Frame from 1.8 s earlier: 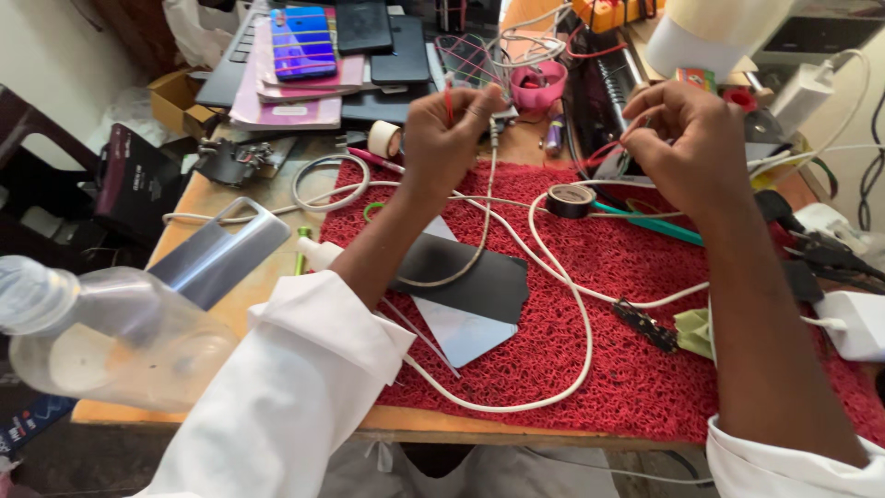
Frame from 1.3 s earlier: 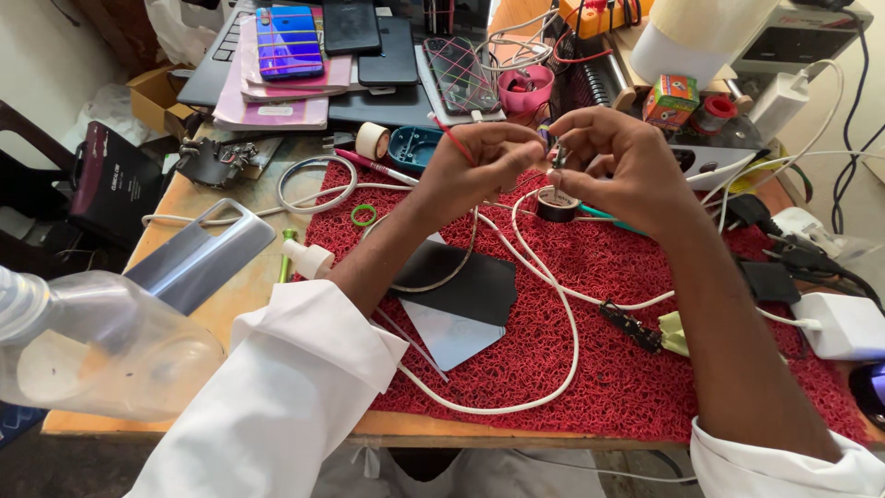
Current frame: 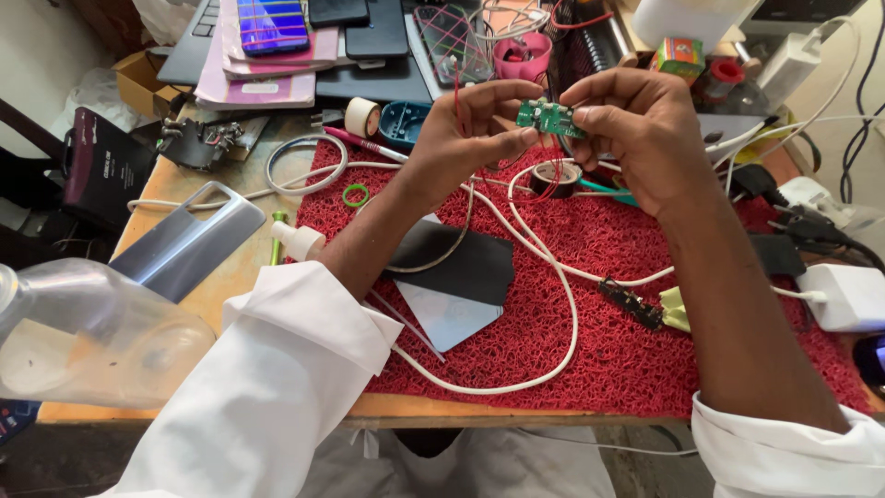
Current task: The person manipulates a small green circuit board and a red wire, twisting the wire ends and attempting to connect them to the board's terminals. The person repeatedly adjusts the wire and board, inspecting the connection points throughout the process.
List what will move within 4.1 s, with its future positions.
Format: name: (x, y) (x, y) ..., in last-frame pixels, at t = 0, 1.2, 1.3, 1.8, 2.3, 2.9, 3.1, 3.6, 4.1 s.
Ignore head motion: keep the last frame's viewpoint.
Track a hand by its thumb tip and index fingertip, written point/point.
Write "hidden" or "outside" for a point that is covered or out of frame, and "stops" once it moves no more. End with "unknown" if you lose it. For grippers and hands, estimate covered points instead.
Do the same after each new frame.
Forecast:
small green circuit board with red wires: (549, 119) (530, 161) (529, 166) (527, 186) (539, 141) (540, 118) (539, 116) (529, 185) (535, 130)
left hand: (528, 138)/(538, 94) (517, 158)/(521, 152) (516, 164)/(521, 158) (491, 195)/(514, 181) (509, 146)/(525, 118) (522, 118)/(529, 98) (527, 121)/(531, 94) (528, 193)/(521, 146) (550, 162)/(534, 83)
right hand: (581, 110)/(572, 100) (549, 175)/(547, 165) (548, 183)/(543, 169) (548, 192)/(538, 158) (562, 156)/(556, 103) (562, 136)/(556, 90) (559, 136)/(552, 94) (553, 188)/(537, 171) (556, 126)/(543, 122)

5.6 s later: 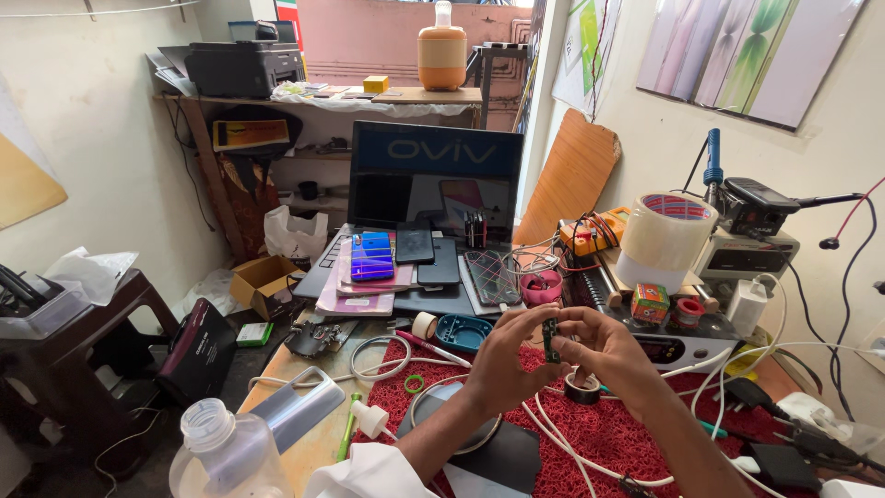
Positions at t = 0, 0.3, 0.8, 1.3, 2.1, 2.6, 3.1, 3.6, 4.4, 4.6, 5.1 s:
left hand: (568, 374)/(555, 308) (570, 376)/(552, 301) (571, 370)/(550, 301) (566, 364)/(549, 303) (556, 347)/(550, 301) (536, 324)/(543, 316) (537, 329)/(543, 326) stops

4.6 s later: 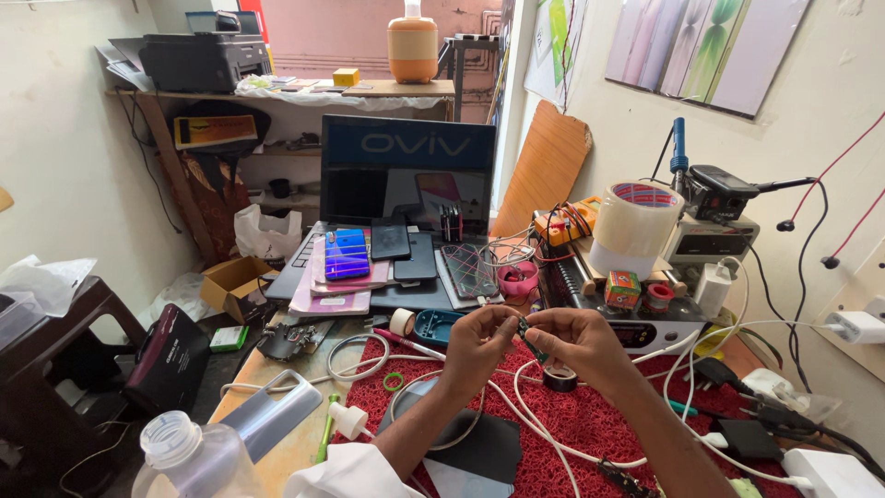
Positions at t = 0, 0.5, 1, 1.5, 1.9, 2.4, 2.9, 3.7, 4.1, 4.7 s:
small green circuit board with red wires: (531, 340) (533, 341) (520, 328) (521, 326) (521, 327) (531, 320) (530, 323) (533, 312) (533, 310) (527, 316)
left hand: (516, 321)/(521, 317) (518, 318)/(524, 318) (506, 312)/(512, 312) (506, 312)/(516, 314) (505, 312)/(519, 314) (522, 327)/(522, 307) (528, 329)/(525, 299) (517, 318)/(521, 293) (518, 316)/(515, 289) (532, 331)/(529, 300)
right hand: (533, 336)/(526, 324) (537, 332)/(530, 324) (524, 355)/(517, 312) (529, 349)/(519, 314) (530, 339)/(519, 313) (534, 327)/(526, 311) (541, 316)/(525, 315) (532, 329)/(527, 298) (540, 334)/(530, 299) (540, 327)/(536, 322)

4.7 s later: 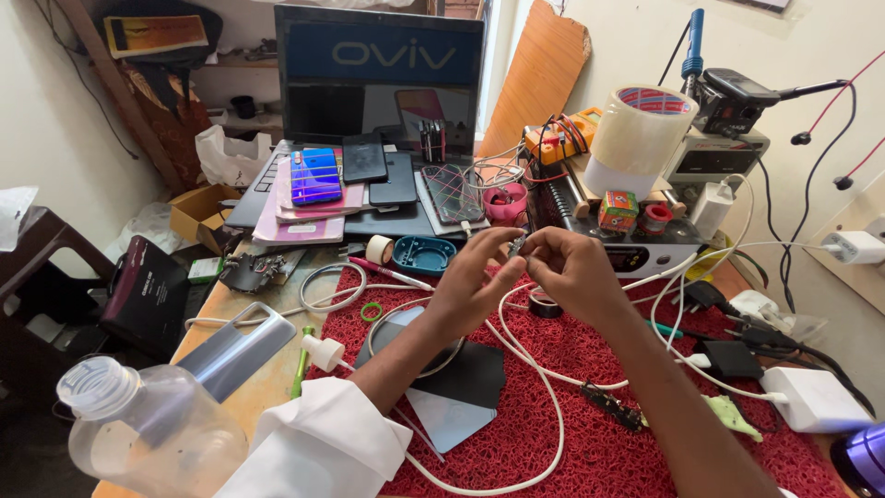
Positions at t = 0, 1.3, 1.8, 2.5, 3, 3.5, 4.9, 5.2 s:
small green circuit board with red wires: (516, 248) (505, 271) (504, 284) (476, 273) (473, 281) (477, 268) (510, 274) (511, 273)
left hand: (521, 263)/(519, 231) (506, 263)/(512, 256) (506, 270)/(515, 271) (491, 280)/(499, 279) (490, 291)/(496, 287) (490, 256)/(490, 259) (507, 261)/(516, 262) (509, 261)/(516, 264)
right hand: (529, 259)/(526, 254) (538, 257)/(531, 248) (539, 252)/(536, 244) (551, 247)/(548, 244) (574, 234)/(570, 232) (555, 236)/(549, 240) (524, 243)/(521, 245) (528, 237)/(528, 234)

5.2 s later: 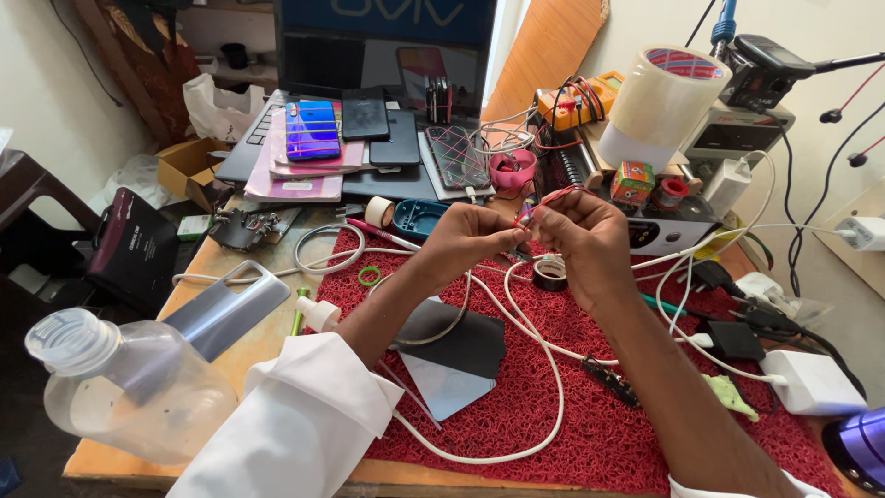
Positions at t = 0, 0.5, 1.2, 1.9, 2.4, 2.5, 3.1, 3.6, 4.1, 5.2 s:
small green circuit board with red wires: (521, 248) (515, 253) (519, 262) (521, 266) (519, 269) (519, 269) (540, 274) (518, 256) (520, 262) (507, 271)
left hand: (520, 235)/(526, 239) (518, 234)/(527, 240) (524, 247)/(529, 249) (525, 256)/(532, 258) (525, 253)/(529, 262) (525, 252)/(530, 261) (532, 277)/(541, 267) (517, 245)/(519, 246) (517, 254)/(522, 252) (528, 256)/(531, 261)
right hand: (542, 210)/(542, 207) (548, 208)/(546, 204) (557, 208)/(555, 207) (588, 192)/(580, 199) (589, 186)/(584, 197) (588, 186)/(585, 197) (587, 195)/(584, 212) (527, 230)/(519, 228) (520, 238)/(515, 231) (575, 194)/(571, 197)

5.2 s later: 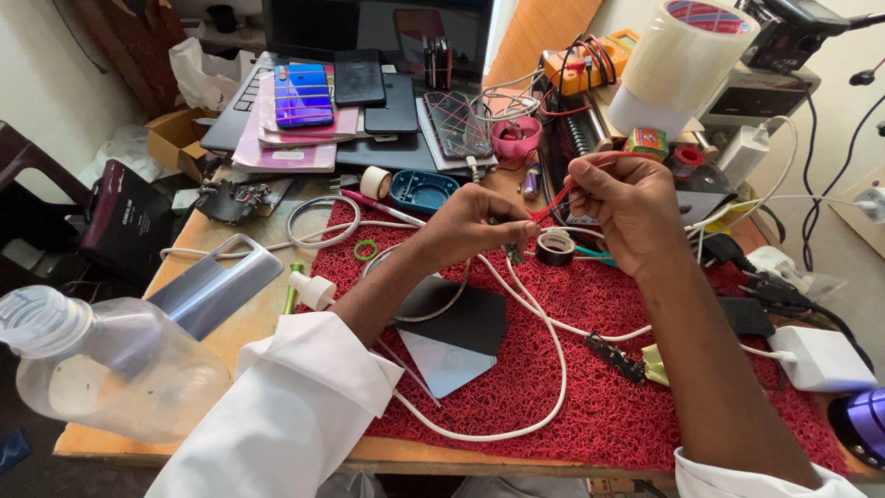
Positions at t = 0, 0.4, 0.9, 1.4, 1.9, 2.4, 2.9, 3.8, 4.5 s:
small green circuit board with red wires: (510, 246) (508, 239) (512, 229) (516, 228) (516, 228) (510, 220) (522, 227) (526, 230) (513, 232)
left hand: (533, 230)/(535, 235) (522, 211)/(528, 219) (525, 203)/(528, 210) (520, 196)/(531, 202) (524, 196)/(534, 204) (516, 187)/(528, 192) (524, 194)/(534, 200) (532, 202)/(535, 204) (527, 195)/(532, 206)
right hand: (584, 162)/(579, 166) (552, 202)/(533, 177) (545, 193)/(541, 192) (544, 191)/(544, 186) (589, 160)/(588, 158) (550, 187)/(537, 177) (544, 183)/(539, 182) (550, 182)/(553, 176) (553, 182)/(553, 164)

